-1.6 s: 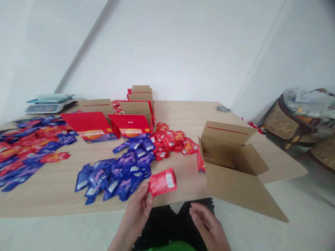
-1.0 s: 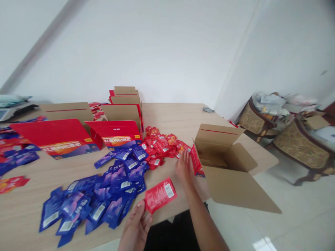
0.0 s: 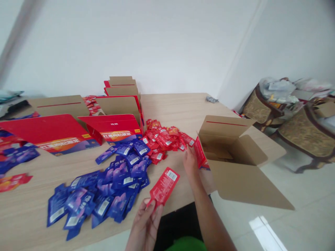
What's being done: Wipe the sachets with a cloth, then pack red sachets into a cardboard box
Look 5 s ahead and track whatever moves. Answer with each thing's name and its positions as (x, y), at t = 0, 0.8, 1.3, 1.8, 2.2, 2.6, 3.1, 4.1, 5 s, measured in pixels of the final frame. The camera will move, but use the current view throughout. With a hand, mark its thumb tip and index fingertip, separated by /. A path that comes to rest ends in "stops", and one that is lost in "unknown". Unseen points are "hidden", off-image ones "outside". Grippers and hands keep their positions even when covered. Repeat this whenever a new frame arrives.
red sachet: (164, 185) (167, 178) (168, 177) (167, 177) (160, 186) (158, 187) (163, 188) (168, 188) (159, 191)
red sachet: (187, 142) (184, 183) (176, 182) (177, 180) (191, 182) (179, 194) (170, 198) (175, 204) (184, 186)
left hand: (154, 205)/(149, 200) (167, 194)/(162, 191) (174, 194)/(169, 187) (175, 194)/(170, 183) (157, 187)/(158, 185) (163, 192)/(164, 204) (170, 196)/(172, 212) (162, 193)/(170, 196) (144, 190)/(153, 183)
right hand: (187, 153)/(186, 145) (191, 189)/(185, 186) (181, 186)/(177, 180) (183, 183)/(179, 178) (192, 183)/(190, 178) (181, 190)/(177, 187) (175, 198)/(170, 195) (184, 197)/(178, 192) (191, 190)/(189, 182)

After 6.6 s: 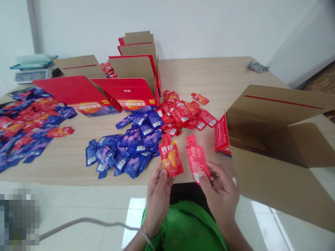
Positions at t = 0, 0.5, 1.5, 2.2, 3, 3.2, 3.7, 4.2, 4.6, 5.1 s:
red sachet: (171, 157) (166, 153) (160, 152) (159, 156) (170, 172) (167, 171) (164, 174) (169, 178) (169, 178) (168, 167)
red sachet: (197, 160) (175, 157) (174, 157) (171, 163) (172, 172) (168, 171) (165, 174) (170, 179) (170, 178) (169, 168)
red sachet: (199, 123) (199, 123) (199, 123) (199, 123) (199, 123) (199, 123) (199, 123) (194, 128) (189, 140) (190, 159)
left hand: (166, 170)/(164, 158) (169, 173)/(166, 161) (168, 168)/(164, 160) (166, 165)/(166, 157) (169, 171)/(171, 160) (165, 170)/(167, 160) (162, 173)/(165, 165) (167, 177)/(170, 167) (168, 176)/(172, 166) (168, 165)/(169, 156)
right hand: (199, 173)/(202, 163) (176, 175)/(173, 161) (172, 175)/(165, 163) (177, 173)/(183, 165) (194, 160)/(190, 150) (197, 143)/(199, 131) (195, 128)/(197, 119) (195, 134)/(196, 126) (195, 141)/(192, 134) (201, 169)/(200, 159)

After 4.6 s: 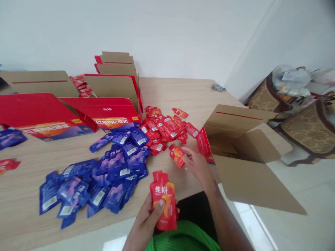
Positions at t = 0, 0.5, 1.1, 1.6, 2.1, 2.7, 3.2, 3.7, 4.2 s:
red sachet: (163, 202) (160, 189) (159, 183) (161, 183) (166, 184) (169, 188) (175, 186) (176, 188) (173, 184)
red sachet: (164, 202) (161, 190) hidden hidden hidden hidden hidden hidden hidden
red sachet: (177, 155) (180, 175) (169, 184) (169, 184) (169, 183) (169, 186) (176, 181) (178, 182) (175, 180)
left hand: (163, 199)/(164, 187) (160, 187)/(160, 176) (162, 183)/(161, 174) (160, 181)/(165, 173) (171, 185)/(167, 174) (173, 193)/(171, 179) (180, 195)/(180, 187) (183, 197)/(182, 192) (181, 184)/(180, 184)
right hand: (184, 155)/(180, 148) (193, 184)/(190, 173) (181, 194)/(179, 182) (179, 194)/(179, 183) (178, 194)/(180, 189) (192, 189)/(186, 170) (184, 178)/(176, 166) (186, 182)/(173, 169) (187, 151)/(181, 143)

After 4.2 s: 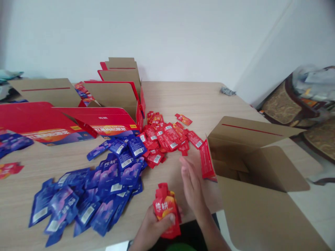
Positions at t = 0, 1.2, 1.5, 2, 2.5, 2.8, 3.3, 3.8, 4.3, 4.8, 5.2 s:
red sachet: (166, 211) (156, 204) (155, 206) (154, 207) (156, 212) (155, 202) (157, 205) (163, 206) (161, 207) (160, 210) (162, 212)
red sachet: (166, 212) (155, 206) (154, 207) (153, 209) hidden hidden hidden (162, 207) (160, 208) hidden hidden
red sachet: (184, 147) (186, 160) (179, 169) (176, 177) (178, 204) (166, 220) (166, 210) (175, 210) (185, 210) (170, 213) (166, 213)
left hand: (175, 214)/(176, 210) (160, 202)/(162, 198) (159, 203)/(161, 198) (157, 206)/(160, 199) (160, 209)/(161, 198) (161, 208)/(163, 199) (167, 212)/(167, 205) (162, 200)/(166, 194) (162, 202)/(165, 197) (164, 204)/(167, 198) (162, 205)/(164, 206)
right hand: (186, 169)/(180, 159) (183, 171)/(190, 166) (179, 181)/(185, 174) (180, 186)/(185, 178) (185, 208)/(192, 197) (168, 200)/(172, 185) (161, 192)/(163, 178) unknown

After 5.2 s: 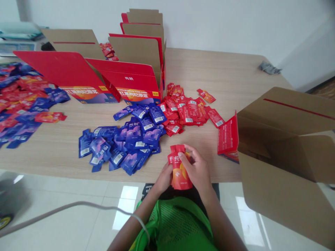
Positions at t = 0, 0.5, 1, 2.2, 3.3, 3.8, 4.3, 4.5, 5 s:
red sachet: (178, 168) (176, 173) (178, 173) (180, 167) (186, 163) (187, 163) stops
red sachet: (181, 169) (177, 175) (178, 175) (178, 170) hidden hidden hidden hidden hidden
left hand: (179, 162)/(181, 164) (173, 168)/(185, 159) (185, 187)/(192, 170) (191, 182)/(190, 174) (192, 170)/(191, 157) (190, 170)/(189, 160) (186, 170)/(190, 164) (184, 168)/(189, 167) (188, 167)/(191, 164)

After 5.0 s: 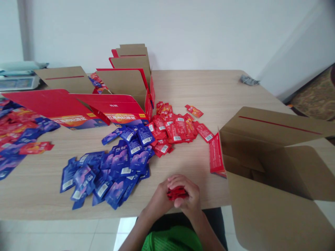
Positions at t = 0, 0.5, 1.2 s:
red sachet: (177, 193) (176, 190) (165, 189)
left hand: (180, 194)/(182, 189) (185, 199)/(184, 185) (175, 198)/(174, 188)
right hand: (175, 211)/(171, 190) (205, 176)/(193, 157) (194, 127)/(199, 123)

